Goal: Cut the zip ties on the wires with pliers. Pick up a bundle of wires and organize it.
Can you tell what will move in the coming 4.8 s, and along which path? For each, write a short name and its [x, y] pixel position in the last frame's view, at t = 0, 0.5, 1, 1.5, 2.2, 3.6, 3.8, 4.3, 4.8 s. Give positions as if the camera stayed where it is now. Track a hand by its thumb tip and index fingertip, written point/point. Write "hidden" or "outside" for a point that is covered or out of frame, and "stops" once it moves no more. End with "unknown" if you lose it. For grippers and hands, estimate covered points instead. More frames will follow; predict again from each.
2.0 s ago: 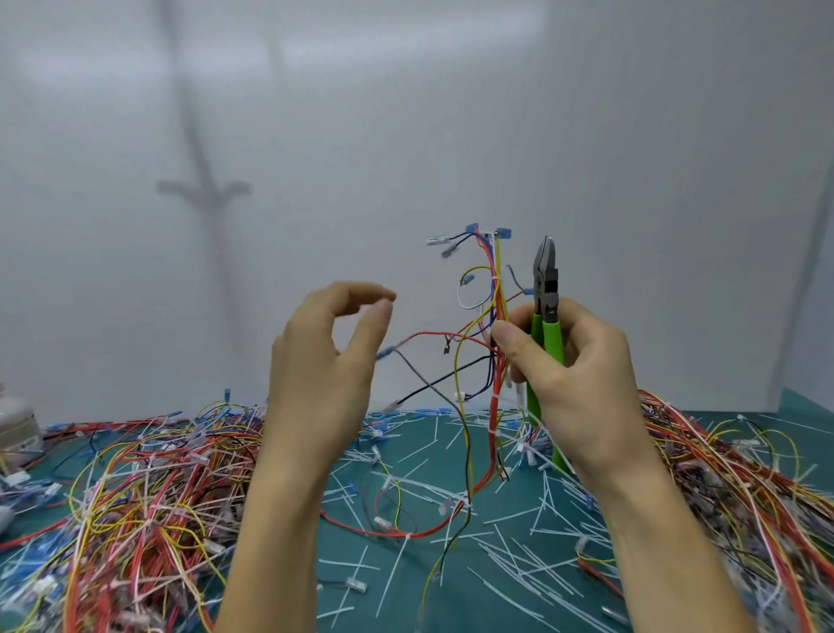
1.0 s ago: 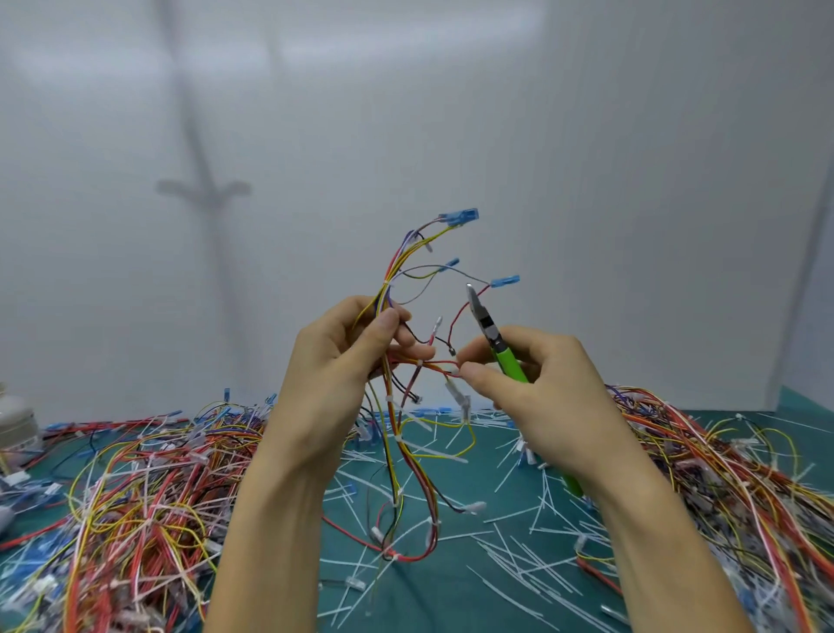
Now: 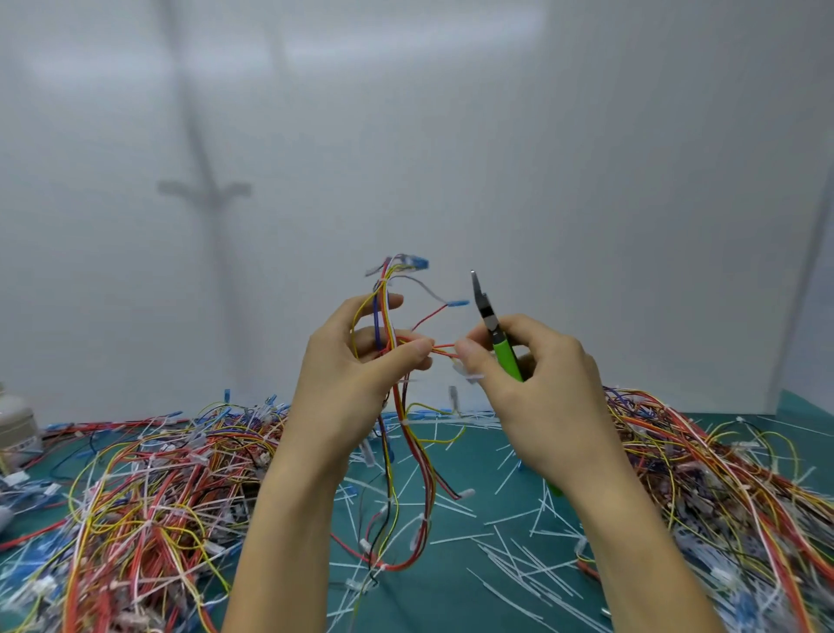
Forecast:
green-handled cutting pliers: [504, 354] [506, 367] [494, 363] [500, 358] [487, 368] [491, 498] [497, 503] [491, 512] [480, 530]
multicolored wire bundle with blue terminals: [395, 389] [380, 400] [389, 417] [318, 395] [191, 389] hidden hidden hidden hidden
multicolored wire bundle with white plugs: hidden hidden hidden hidden hidden [247, 456] [234, 446] [232, 404] [326, 431]
left hand: [427, 342]/[408, 298] [397, 342]/[378, 316] [411, 354]/[400, 316] [353, 238]/[372, 257] [189, 354]/[207, 307] [261, 407]/[266, 391] [250, 383]/[257, 384] [313, 315]/[302, 322] [412, 329]/[403, 334]
right hand: [459, 339]/[470, 356] [468, 340]/[482, 375] [456, 335]/[462, 377] [459, 329]/[457, 367] [445, 341]/[454, 383] [445, 471]/[476, 458] [448, 487]/[476, 466] [437, 496]/[466, 477] [420, 397]/[397, 403]

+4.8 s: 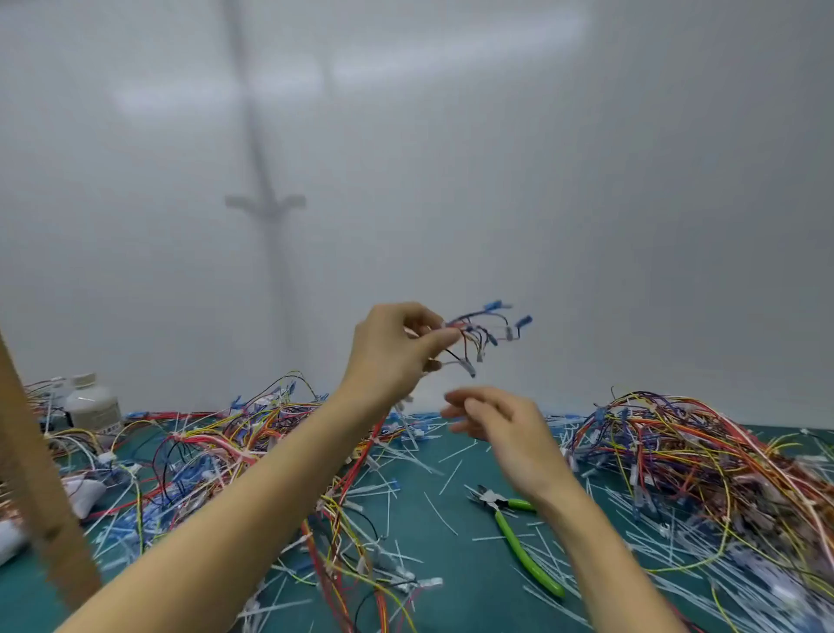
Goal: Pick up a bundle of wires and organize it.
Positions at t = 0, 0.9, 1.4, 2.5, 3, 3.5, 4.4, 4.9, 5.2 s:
multicolored wire bundle with white plugs: [378, 424] [490, 389] [513, 395] [576, 384] [596, 401] [601, 404] [544, 387] [453, 384] [485, 393]
left hand: [457, 331]/[449, 335] [350, 413]/[339, 437] [353, 395]/[326, 447] [409, 510]/[410, 490] [347, 503]/[343, 484] [397, 445]/[399, 434] [434, 465]/[443, 492] [431, 356]/[429, 381] [464, 355]/[473, 367]
right hand: [464, 396]/[442, 401] [550, 330]/[536, 329] [589, 319]/[579, 311] [651, 304]/[640, 281] [669, 305]/[652, 285] [676, 295]/[660, 275] [612, 312]/[595, 304] [468, 383]/[463, 387] [464, 397]/[466, 392]

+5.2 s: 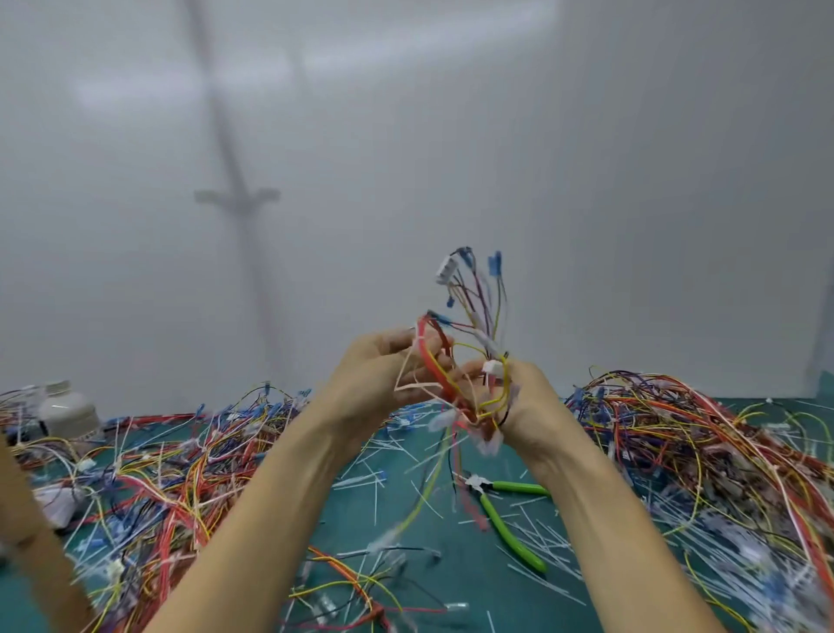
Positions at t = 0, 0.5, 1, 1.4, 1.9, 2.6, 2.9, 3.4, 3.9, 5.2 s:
multicolored wire bundle with white plugs: [463, 378] [543, 397] [516, 397] [490, 404] [508, 396] [516, 379] [512, 386] [491, 373] [484, 372] [451, 339]
left hand: [441, 342]/[449, 354] [374, 444]/[408, 428] [493, 313]/[495, 330] [476, 348]/[464, 343] [472, 365]/[464, 343] [430, 331]/[432, 357] [456, 310]/[463, 332] [486, 340]/[485, 326] [467, 329]/[464, 326] [446, 320]/[453, 289]
right hand: [442, 384]/[445, 379] [550, 355]/[534, 341] [492, 351]/[475, 331] [502, 347]/[470, 343] [499, 321]/[490, 328] [519, 310]/[493, 313] [510, 311]/[493, 317] [499, 309]/[478, 315] [475, 338]/[477, 330] [452, 393]/[461, 345]

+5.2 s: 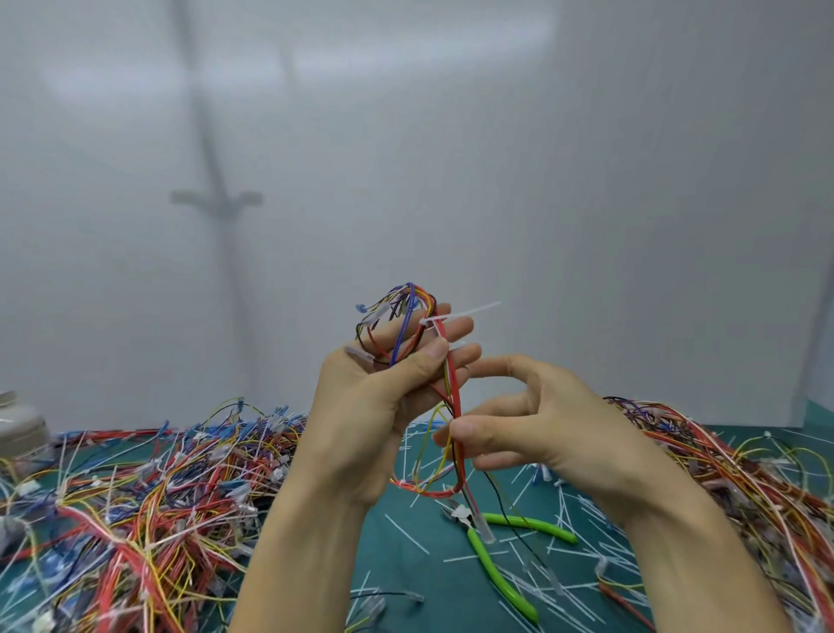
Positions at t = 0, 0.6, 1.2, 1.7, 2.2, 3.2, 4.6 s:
multicolored wire bundle with white plugs: [446, 365] [500, 358] [541, 335] [540, 341] [518, 356] [429, 431] [422, 425]
left hand: [443, 346]/[450, 310] [446, 354]/[478, 337] [479, 452]/[472, 462] [414, 444]/[415, 444] [387, 366]/[397, 362] [420, 375]/[433, 376] [427, 374]/[420, 367]
right hand: [446, 427]/[456, 371] [502, 358]/[499, 345] [550, 319]/[544, 309] [558, 314]/[544, 303] [547, 323]/[536, 314] [453, 486]/[433, 474] [502, 451]/[489, 437]

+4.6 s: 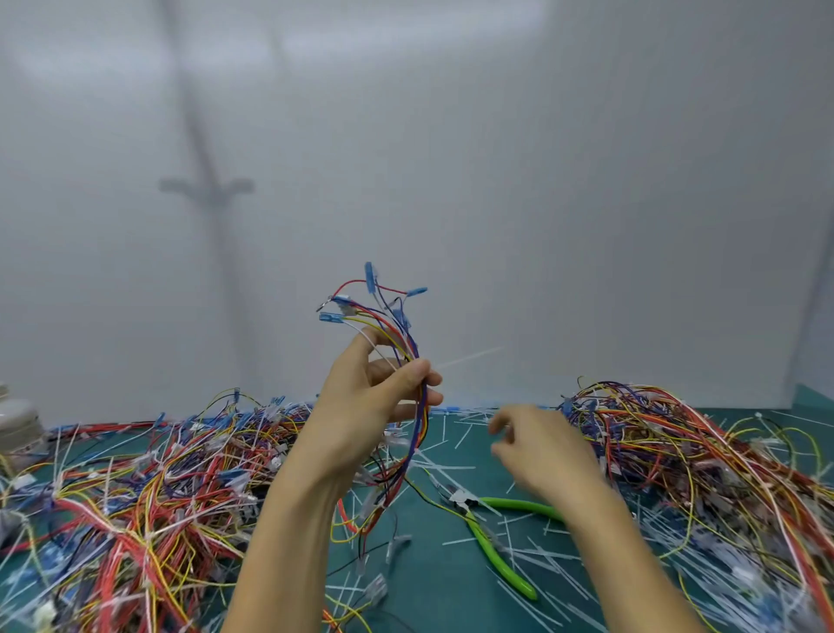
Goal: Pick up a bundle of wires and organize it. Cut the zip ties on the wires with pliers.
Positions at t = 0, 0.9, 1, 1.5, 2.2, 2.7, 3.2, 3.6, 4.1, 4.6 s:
green-handled cutting pliers: [498, 523] [532, 338] [533, 347] [513, 371] [470, 399] [483, 388] [512, 356] [532, 351] [527, 354] [536, 369]
multicolored wire bundle with white plugs: [420, 411] [411, 403] [409, 403] [411, 405] [428, 394] [427, 401] [467, 401] [483, 397] [473, 397] [430, 365]
left hand: [424, 360]/[417, 353] [410, 362]/[404, 337] [405, 356]/[398, 334] [407, 351]/[401, 335] [423, 346]/[416, 329] [422, 350]/[414, 333] [412, 327]/[431, 356] [486, 404]/[485, 398] [476, 398]/[488, 404] [434, 344]/[438, 338]
right hand: [499, 436]/[486, 423] [554, 341]/[545, 323] [544, 341]/[525, 334] [493, 365]/[484, 377] [455, 365]/[455, 421] [463, 342]/[454, 405] [457, 365]/[462, 374] [475, 350]/[477, 359] [471, 352]/[475, 363] [510, 317]/[480, 369]

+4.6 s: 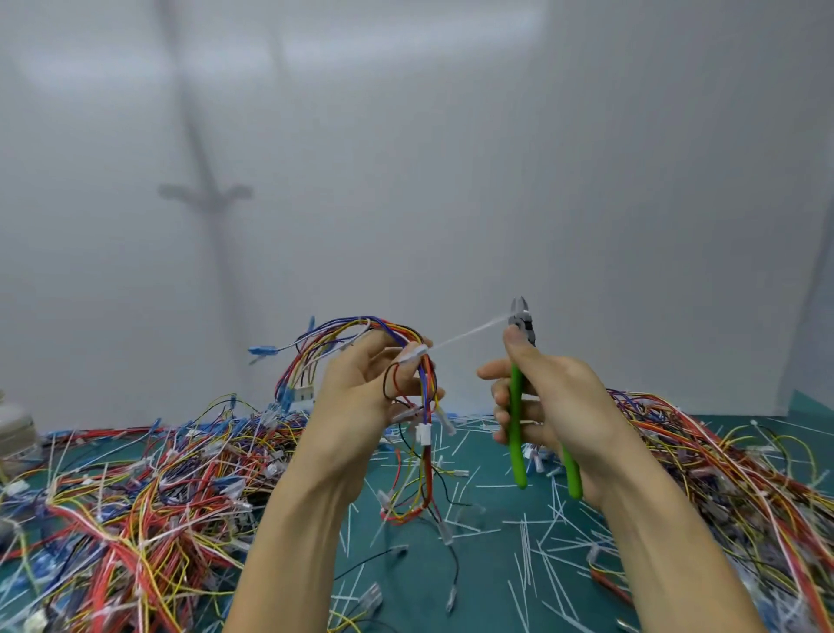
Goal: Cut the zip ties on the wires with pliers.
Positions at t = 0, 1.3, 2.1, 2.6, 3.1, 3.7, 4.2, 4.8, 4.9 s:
green-handled cutting pliers: [529, 378] [489, 400] [485, 412] [489, 408] [486, 408] [491, 386] [500, 374] [495, 389] [483, 416]
multicolored wire bundle with white plugs: [426, 372] [434, 377] [432, 378] [435, 380] [436, 379] [434, 385] [444, 395] [429, 384] [428, 381]
left hand: [429, 352]/[434, 345] [426, 340]/[436, 335] [424, 352]/[430, 349] [428, 349]/[433, 350] [428, 350]/[431, 351] [423, 339]/[449, 342] [457, 350]/[465, 356] [427, 364]/[430, 345] [421, 361]/[421, 339]
right hand: [505, 325]/[476, 376] [459, 353]/[473, 429] [457, 361]/[451, 441] [463, 357]/[462, 430] [455, 358]/[473, 441] [430, 387]/[446, 403] [433, 391]/[452, 390] [449, 363]/[453, 414] [444, 370]/[453, 437]

